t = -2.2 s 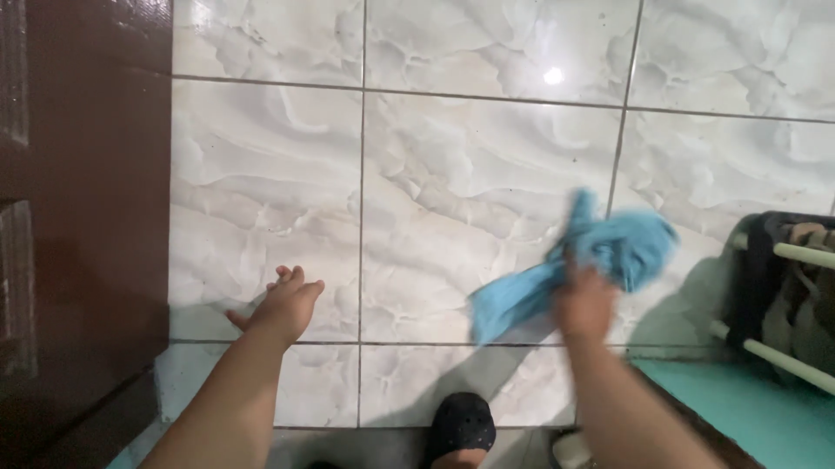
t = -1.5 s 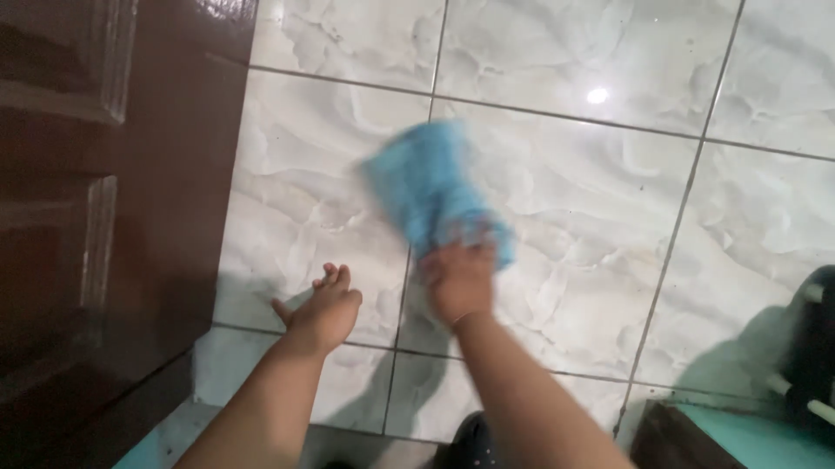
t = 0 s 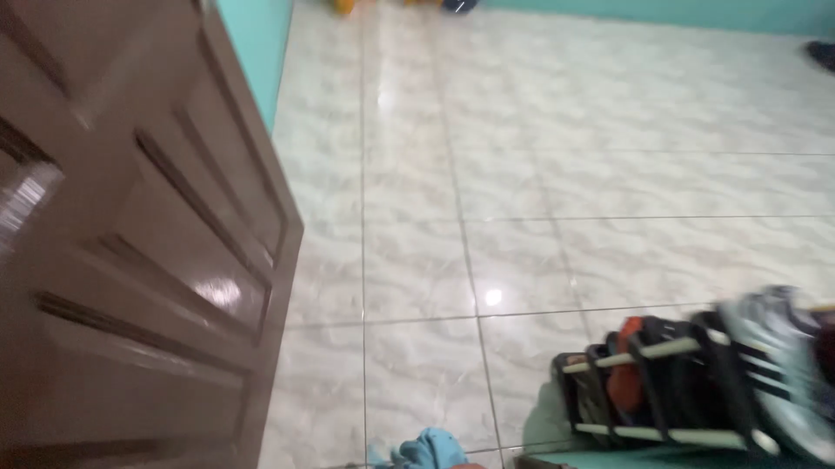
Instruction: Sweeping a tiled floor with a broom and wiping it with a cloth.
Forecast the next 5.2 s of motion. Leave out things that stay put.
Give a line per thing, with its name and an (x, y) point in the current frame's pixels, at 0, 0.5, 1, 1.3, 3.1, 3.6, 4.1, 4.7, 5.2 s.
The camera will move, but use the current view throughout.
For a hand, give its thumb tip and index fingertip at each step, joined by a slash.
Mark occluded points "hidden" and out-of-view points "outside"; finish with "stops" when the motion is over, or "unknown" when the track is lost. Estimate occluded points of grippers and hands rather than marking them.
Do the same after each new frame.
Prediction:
light blue cloth: hidden (460, 438) (499, 326) (536, 310) (417, 351) (454, 324) (489, 298) (475, 266) (429, 260)

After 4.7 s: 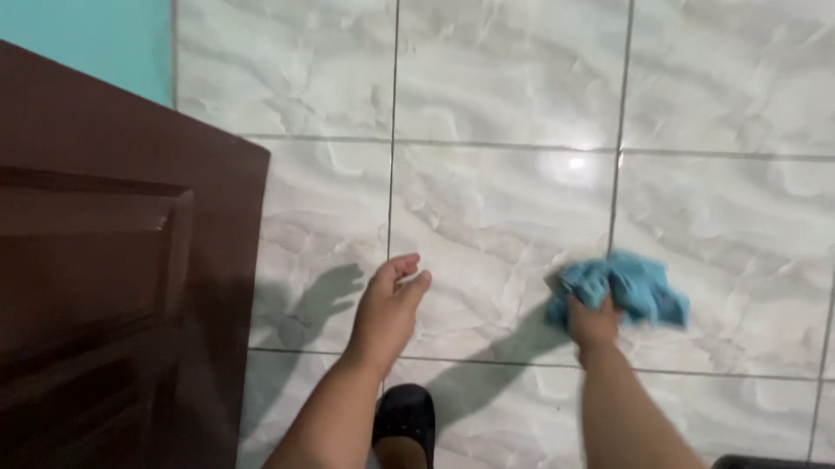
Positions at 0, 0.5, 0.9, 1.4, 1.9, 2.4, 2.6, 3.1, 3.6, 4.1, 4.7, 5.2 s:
light blue cloth: (618, 288) (522, 273) (456, 288) (390, 390) hidden hidden hidden hidden hidden hidden hidden hidden
left hand: (426, 281)/(418, 265) (414, 297)/(407, 283) (367, 294)/(364, 283) (366, 382)/(354, 346) unknown
right hand: (569, 300)/(603, 284) (543, 296)/(560, 282) (447, 329)/(456, 302) unknown

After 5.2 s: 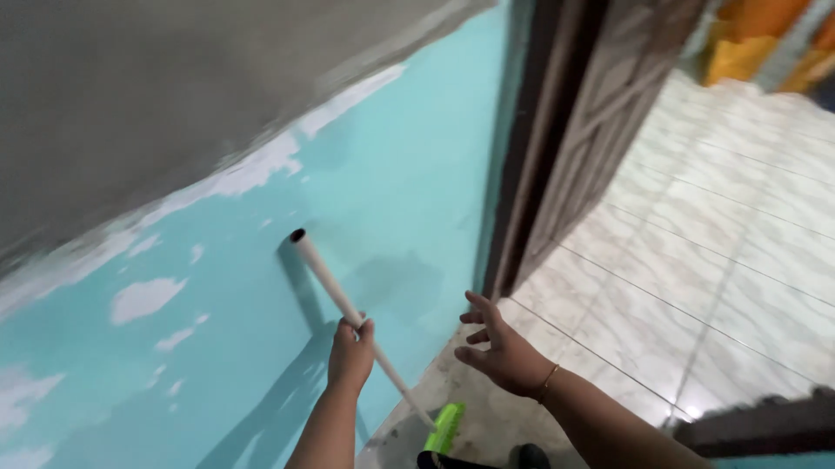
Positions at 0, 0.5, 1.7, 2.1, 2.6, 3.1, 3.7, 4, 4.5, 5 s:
broom with green head: (372, 347) (647, 301) (816, 133) outside outside (830, 12) outside outside outside outside
brown panelled door: (603, 117) (603, 117) (603, 117) (603, 117) (603, 117) outside (647, 9) (686, 59) hidden hidden
left hand: (370, 321)/(360, 315) (611, 300)/(602, 267) (819, 60)/(815, 64) outside (802, 27)/(777, 32) (705, 42)/(686, 50) (722, 47)/(702, 56) (717, 45)/(696, 54) outside outside
right hand: (458, 350)/(472, 293) (760, 218)/(757, 228) outside outside outside outside outside outside outside outside

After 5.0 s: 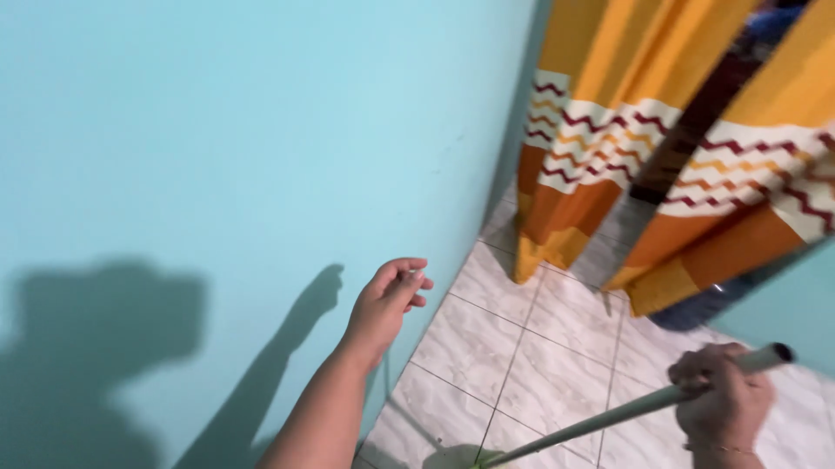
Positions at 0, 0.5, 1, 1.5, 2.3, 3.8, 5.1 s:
broom with green head: (613, 417) (624, 243) (660, 248) (715, 236) (704, 240) outside outside
blue water jug: (698, 307) (698, 307) (698, 307) (698, 307) (698, 307) (716, 274) (668, 266)
left hand: (417, 269)/(426, 261) (475, 210)/(480, 208) (555, 169)/(559, 171) (675, 144)/(682, 152) (666, 157)/(669, 167) (760, 252)/(779, 248) (703, 237)/(706, 235)
right hand: (699, 350)/(708, 357) (732, 222)/(727, 249) (730, 251)/(712, 257) (763, 230)/(752, 236) (781, 244)/(761, 247) outside outside

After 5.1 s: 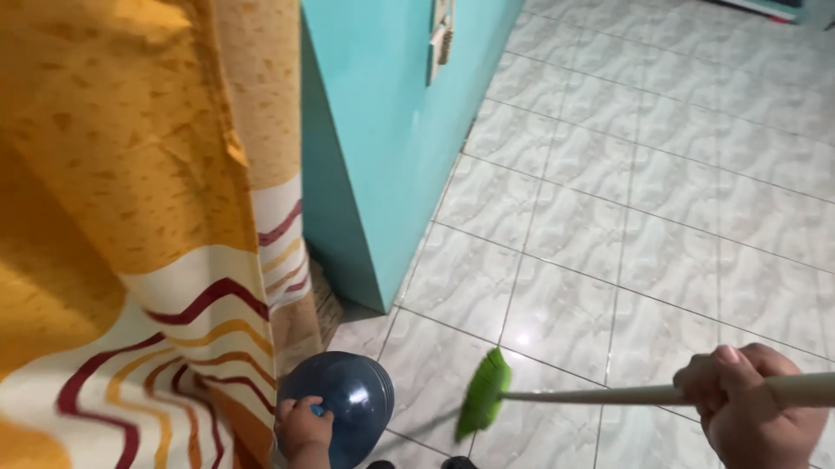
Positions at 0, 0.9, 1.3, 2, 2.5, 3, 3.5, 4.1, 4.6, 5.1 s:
broom with green head: (607, 396) (633, 460) outside outside outside hidden hidden outside hidden outside
blue water jug: (337, 406) (371, 347) hidden hidden hidden hidden hidden hidden hidden hidden
left hand: (328, 416)/(319, 402) (398, 355)/(383, 331) (530, 412)/(528, 358) outside outside unknown
right hand: (724, 351)/(720, 390) outside outside outside outside unknown

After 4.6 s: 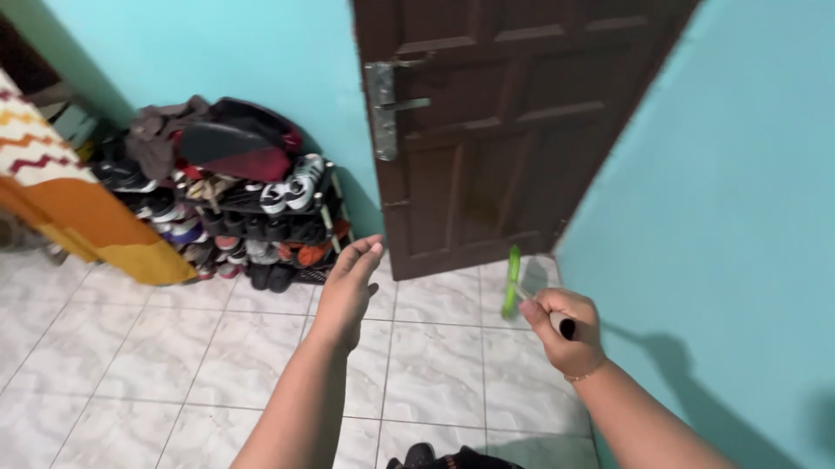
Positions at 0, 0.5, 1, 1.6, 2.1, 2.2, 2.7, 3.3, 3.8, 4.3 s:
broom with green head: (532, 302) (381, 277) (564, 167) (604, 163) (486, 188) (468, 187) hidden hidden hidden hidden
left hand: (375, 248)/(380, 239) (294, 220)/(294, 219) (396, 157)/(387, 161) (444, 139)/(434, 142) (392, 130)/(377, 134) (354, 140)/(338, 145) (120, 228)/(102, 237) outside outside outside
right hand: (526, 301)/(543, 325) (418, 244)/(425, 254) (566, 115)/(583, 127) (671, 84)/(676, 95) (553, 58)/(551, 59) (485, 85)/(484, 81) (250, 215)/(218, 186) (151, 137)/(142, 137) unknown

